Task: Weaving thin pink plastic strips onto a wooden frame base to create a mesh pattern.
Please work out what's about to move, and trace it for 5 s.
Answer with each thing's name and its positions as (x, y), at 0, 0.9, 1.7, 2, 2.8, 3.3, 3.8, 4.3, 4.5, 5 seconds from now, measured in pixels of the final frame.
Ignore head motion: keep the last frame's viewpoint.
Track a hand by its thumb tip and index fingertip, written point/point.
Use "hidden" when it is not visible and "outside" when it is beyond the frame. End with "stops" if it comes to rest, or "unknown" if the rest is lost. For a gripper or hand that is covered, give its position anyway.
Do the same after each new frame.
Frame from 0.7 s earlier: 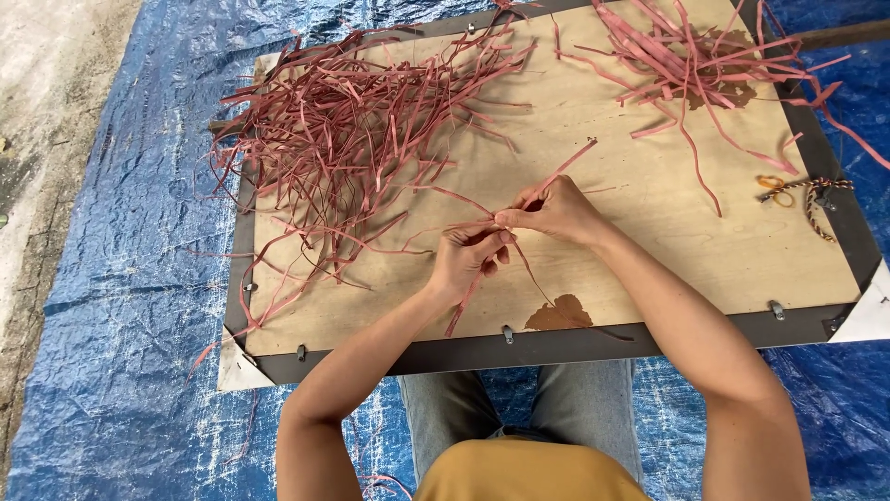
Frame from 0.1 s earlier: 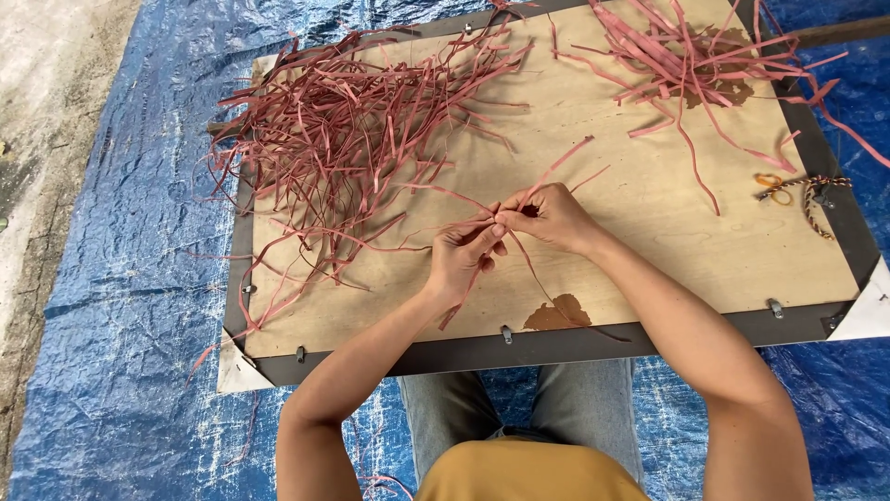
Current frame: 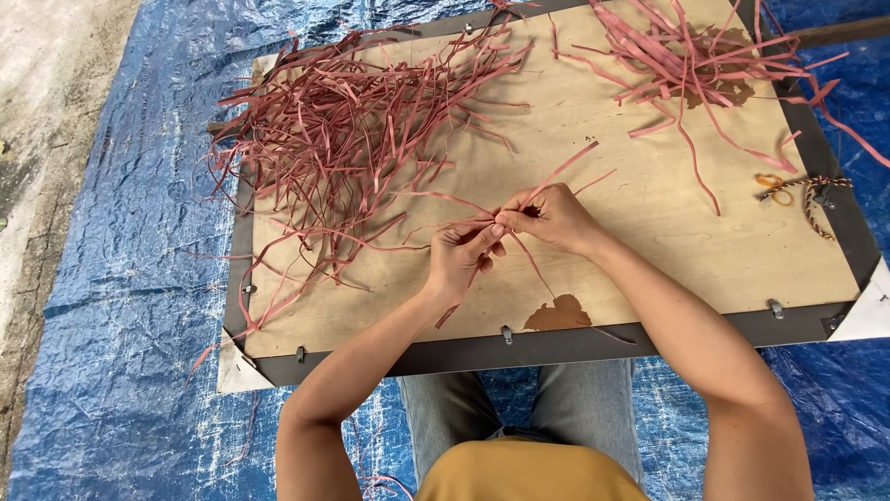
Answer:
dark pink plastic strip: (516, 241) (508, 243) (512, 244) (509, 244) (506, 245) (503, 245) (495, 251) (484, 252) stops
wide light pink plastic strip: (502, 220) (500, 221) (497, 222) (497, 222) (495, 221) (497, 223) (532, 191) (590, 162) (584, 158) (517, 223)
thin wavy pink plastic strip: (496, 220) (495, 223) (497, 225) (498, 225) (499, 224) (501, 223) (544, 197) (594, 175) (597, 164) (591, 165)
left hand: (501, 226)/(503, 225) (495, 225)/(497, 226) (497, 222)/(493, 225) (494, 223)/(493, 219) (497, 229)/(487, 211) (487, 215)/(485, 216) (480, 218)/(477, 220) (485, 220)/(477, 201) (487, 222)/(485, 204) (483, 251)/(486, 219)
right hand: (498, 217)/(499, 223) (496, 218)/(501, 219) (494, 224)/(496, 223) (497, 223)/(495, 216) (498, 222)/(498, 219) (499, 222)/(497, 222) (537, 186)/(535, 181) (587, 167)/(593, 172) (587, 159)/(590, 156) (512, 219)/(517, 227)

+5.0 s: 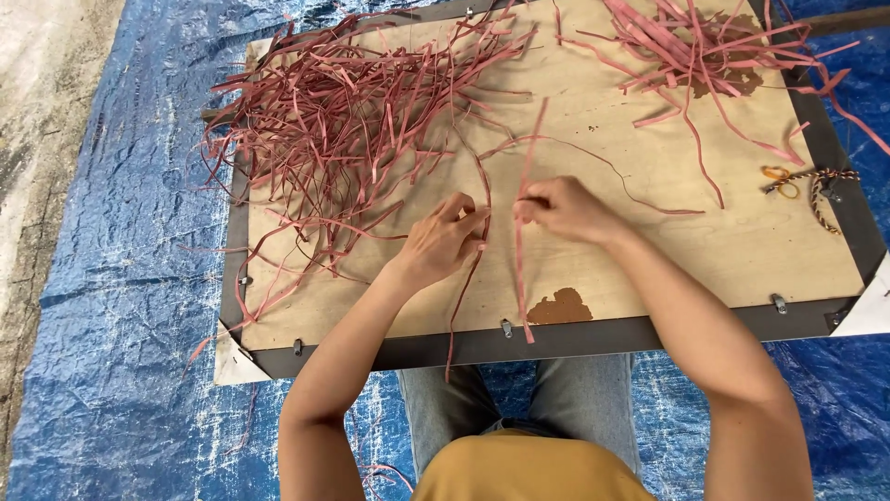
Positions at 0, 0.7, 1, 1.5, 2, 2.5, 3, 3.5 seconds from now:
wide light pink plastic strip: (519, 216) (503, 217) (503, 219) (506, 224) (508, 228) (495, 227) (501, 220) hidden
thin wavy pink plastic strip: (595, 156) (595, 156) (595, 156) (595, 156) (595, 156) (595, 156) (593, 133) (614, 136)
left hand: (485, 244)/(488, 212) (492, 246)/(492, 213) (490, 243)/(490, 233) (497, 252)/(494, 230) (509, 265)/(488, 228) (502, 246)/(495, 216) (491, 244)/(490, 243) (399, 162)/(411, 169)
right hand: (514, 212)/(519, 220) (505, 211)/(506, 188) (505, 216)/(505, 215) (514, 244)/(509, 224) (508, 227)/(500, 212) (510, 206)/(507, 193) (605, 140)/(596, 132) (606, 141)/(604, 129)

